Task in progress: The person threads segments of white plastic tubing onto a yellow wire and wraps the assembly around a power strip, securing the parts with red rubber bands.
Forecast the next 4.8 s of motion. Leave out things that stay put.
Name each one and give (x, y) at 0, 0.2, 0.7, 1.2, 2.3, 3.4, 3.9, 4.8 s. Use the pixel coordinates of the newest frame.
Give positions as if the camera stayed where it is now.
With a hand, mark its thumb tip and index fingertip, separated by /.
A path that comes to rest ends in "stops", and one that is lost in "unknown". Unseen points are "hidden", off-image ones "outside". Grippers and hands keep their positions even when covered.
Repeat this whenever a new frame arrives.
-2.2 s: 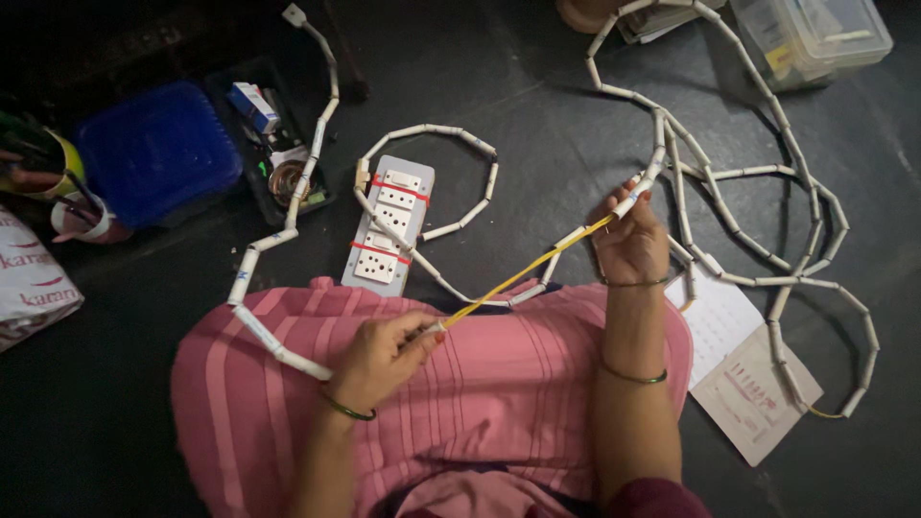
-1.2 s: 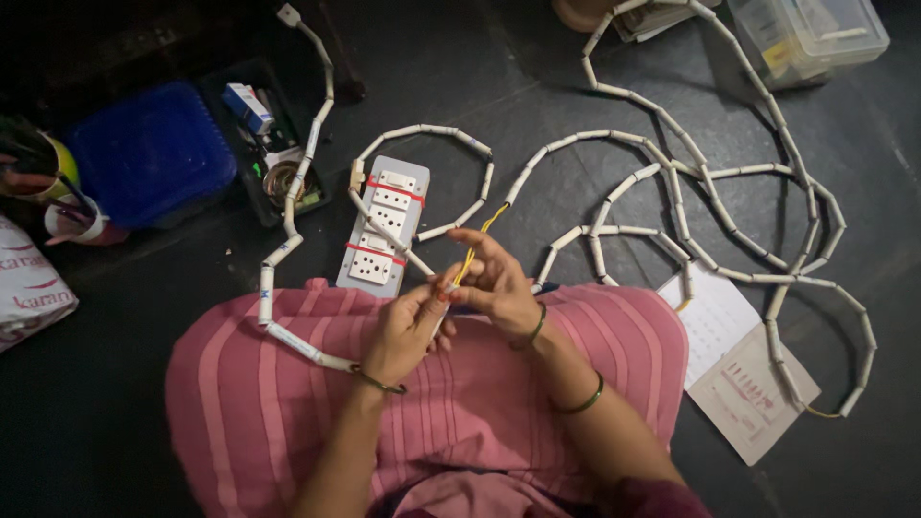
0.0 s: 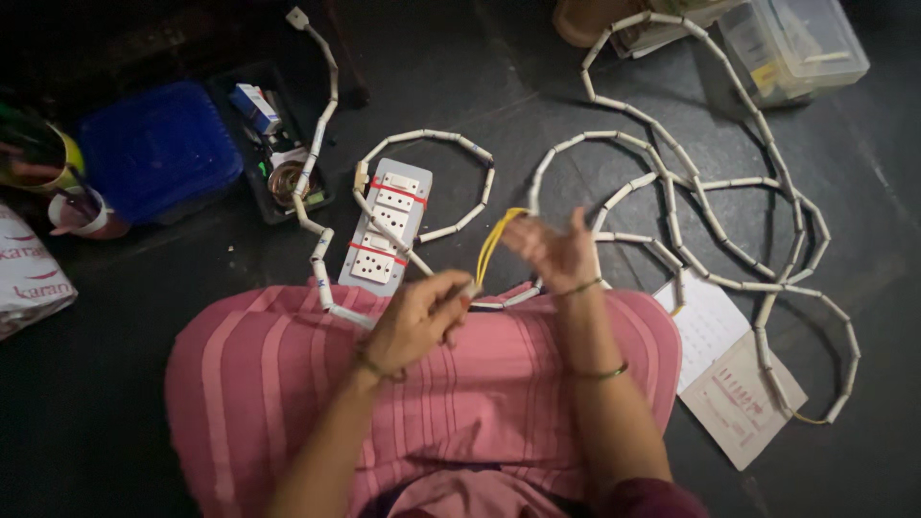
yellow cord threaded with white tube segments: (599, 230) (592, 231) (596, 232) (614, 226) (610, 224) (619, 228) (628, 249) (626, 250)
left hand: (470, 304)/(479, 296) (476, 268)/(483, 260) (489, 287)/(485, 276) (463, 323)/(465, 310) (496, 303)/(492, 297) (483, 289)/(473, 284) (470, 284)/(471, 266) (471, 290)/(466, 277)
right hand: (582, 210)/(534, 219) (487, 257)/(450, 251) (534, 242)/(516, 237) (667, 208)/(651, 207) (636, 219)/(622, 214) (665, 226)/(641, 215) (718, 221)/(705, 196) (751, 240)/(732, 219)

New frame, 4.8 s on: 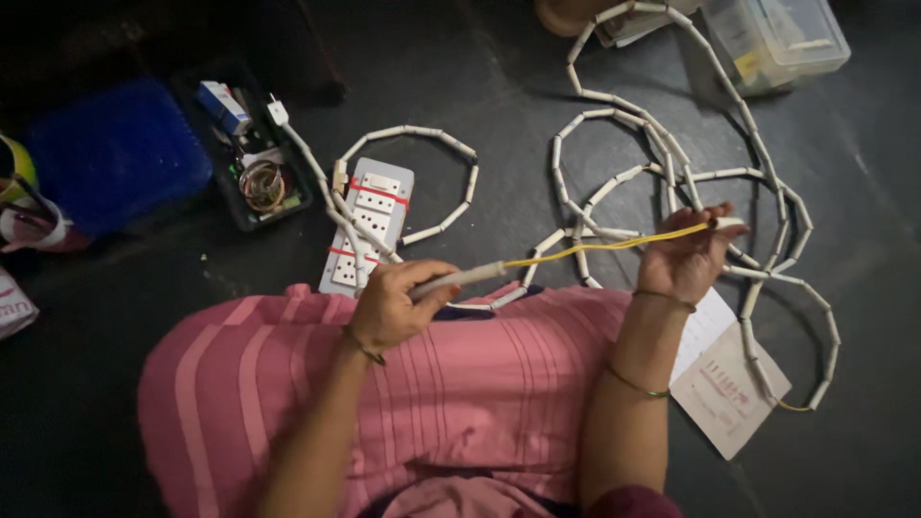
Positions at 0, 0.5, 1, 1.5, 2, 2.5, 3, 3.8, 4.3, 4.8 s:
yellow cord threaded with white tube segments: (619, 242) (595, 231) (604, 216) (593, 219) (611, 236) (593, 210) (615, 238) (602, 217) (605, 203) (600, 215)
left hand: (461, 289)/(455, 276) (472, 278)/(453, 281) (463, 287)/(463, 272) (457, 275)/(441, 272) (457, 293)/(458, 281) (469, 276)/(456, 281) (466, 295)/(459, 291) (452, 279)/(439, 290) (460, 289)/(464, 273) (440, 280)/(431, 282)
right hand: (745, 226)/(726, 206) (501, 266)/(489, 259) (729, 218)/(712, 190) (563, 226)/(549, 223) (734, 217)/(727, 203) (492, 266)/(469, 254) (725, 218)/(708, 208) (620, 209)/(594, 208) (624, 220)/(589, 199) (638, 208)/(617, 205)

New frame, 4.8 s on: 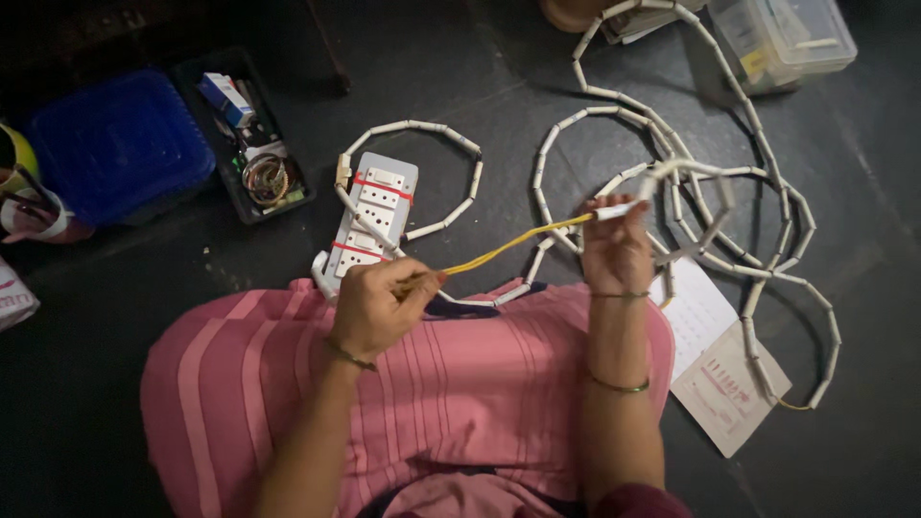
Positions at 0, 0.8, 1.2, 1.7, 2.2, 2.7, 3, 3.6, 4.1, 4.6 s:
left hand: (443, 276)/(434, 278) (453, 264)/(428, 220) (449, 283)/(446, 269) (452, 267)/(454, 247) (428, 254)/(412, 211) (449, 277)/(451, 257) (453, 277)/(438, 278) (444, 283)/(452, 268) (396, 267)/(394, 264) (347, 263)/(340, 254)
right hand: (641, 208)/(621, 204) (479, 261)/(473, 254) (674, 207)/(663, 194) (528, 250)/(517, 214) (611, 208)/(589, 205) (575, 237)/(542, 219) (529, 231)/(514, 226) (625, 221)/(591, 206) (588, 215)/(571, 207) (560, 214)/(545, 207)

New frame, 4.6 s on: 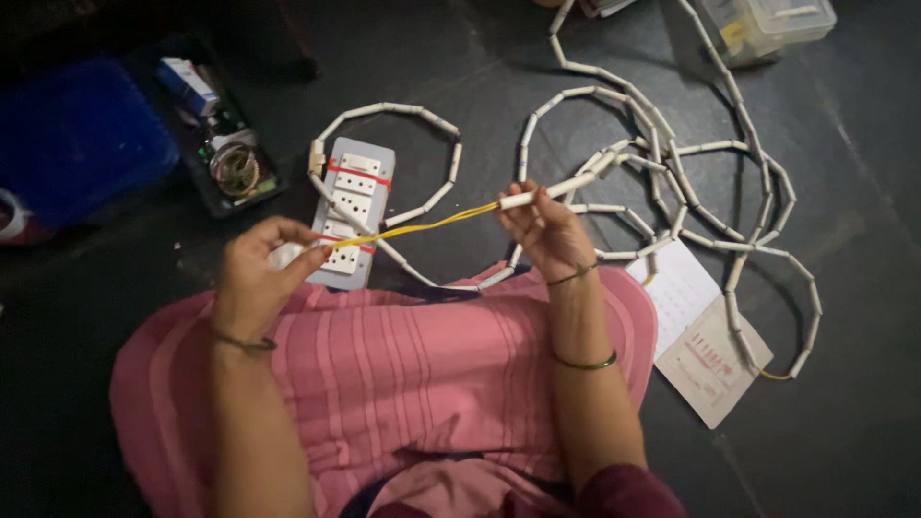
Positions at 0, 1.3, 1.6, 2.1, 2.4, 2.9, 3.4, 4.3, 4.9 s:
yellow cord threaded with white tube segments: (570, 187) (686, 200) (687, 207) (648, 224) (679, 206) (648, 196) (617, 206) (654, 194) (636, 198)
left hand: (326, 252)/(319, 243) (152, 252)/(134, 235) (134, 241)/(123, 227) (131, 262)/(131, 253) (140, 258)/(151, 255) (337, 237)/(340, 221) (352, 225)/(347, 213) (540, 274)/(547, 229) (432, 284)/(455, 258)
right hand: (542, 195)/(527, 188) (653, 192)/(652, 185) (690, 201)/(682, 189) (505, 206)/(497, 175) (569, 182)/(550, 182) (420, 274)/(414, 228) (664, 187)/(660, 174) (721, 208)/(732, 202) (466, 249)/(464, 207)

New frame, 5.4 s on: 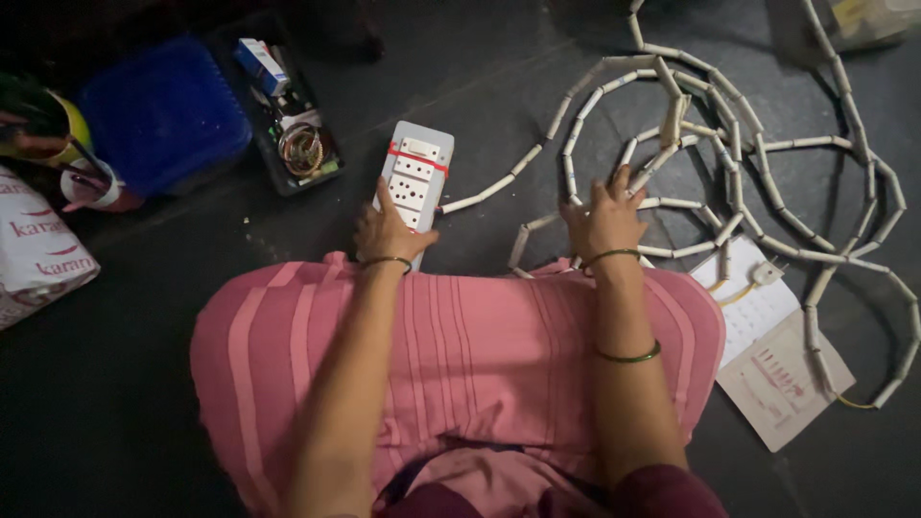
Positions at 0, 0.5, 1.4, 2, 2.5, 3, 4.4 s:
power strip on wooden base with red bands: (412, 191) (436, 162) (437, 196) (447, 218) (467, 251) (471, 258) (428, 206)
yellow cord threaded with white tube segments: (691, 187) (719, 162) stops
left hand: (428, 234)/(376, 175) (449, 214)/(393, 155) (409, 245)/(448, 247) (407, 252)/(452, 247) (417, 264)/(465, 261) (426, 262)/(475, 270) (389, 204)/(428, 179)
right hand: (560, 212)/(589, 182) (544, 205)/(561, 173) (418, 317)/(427, 236) (457, 265)/(469, 192) (491, 228)/(558, 151) (498, 224)/(550, 157) (541, 224)/(502, 217)

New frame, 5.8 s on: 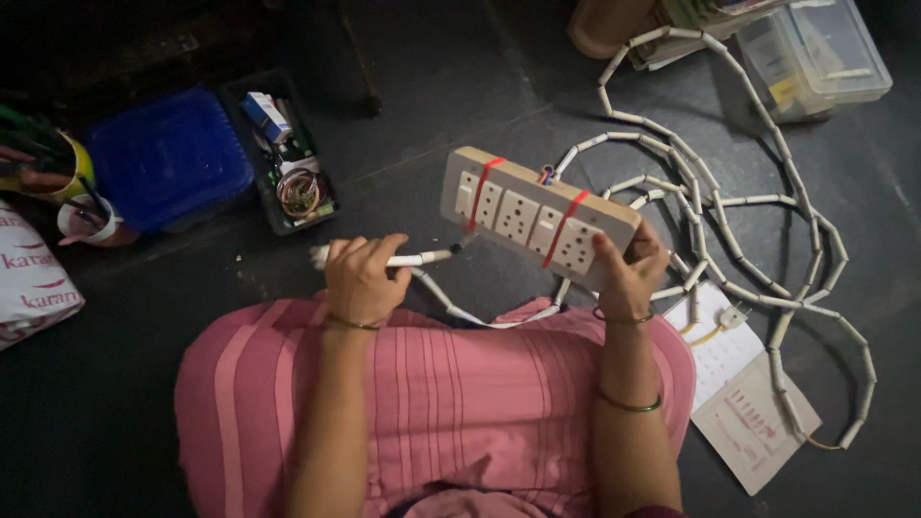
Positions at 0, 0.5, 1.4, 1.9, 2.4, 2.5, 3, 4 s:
power strip on wooden base with red bands: (537, 217) (530, 229) (475, 269) (469, 369) (486, 286) (481, 285) (499, 278) (566, 237)
left hand: (405, 265)/(404, 240) (450, 283)/(420, 225) (420, 306)/(403, 231) (395, 285)/(443, 256) (352, 245)/(404, 209) (367, 259)/(397, 204) (435, 297)/(400, 219) (491, 310)/(489, 258)
right hand: (601, 233)/(611, 209) (621, 257)/(619, 220) (557, 234)/(532, 250) (511, 285)/(502, 281) (571, 253)/(570, 225) (566, 264)/(574, 226) (618, 268)/(606, 220) (644, 247)/(625, 213)

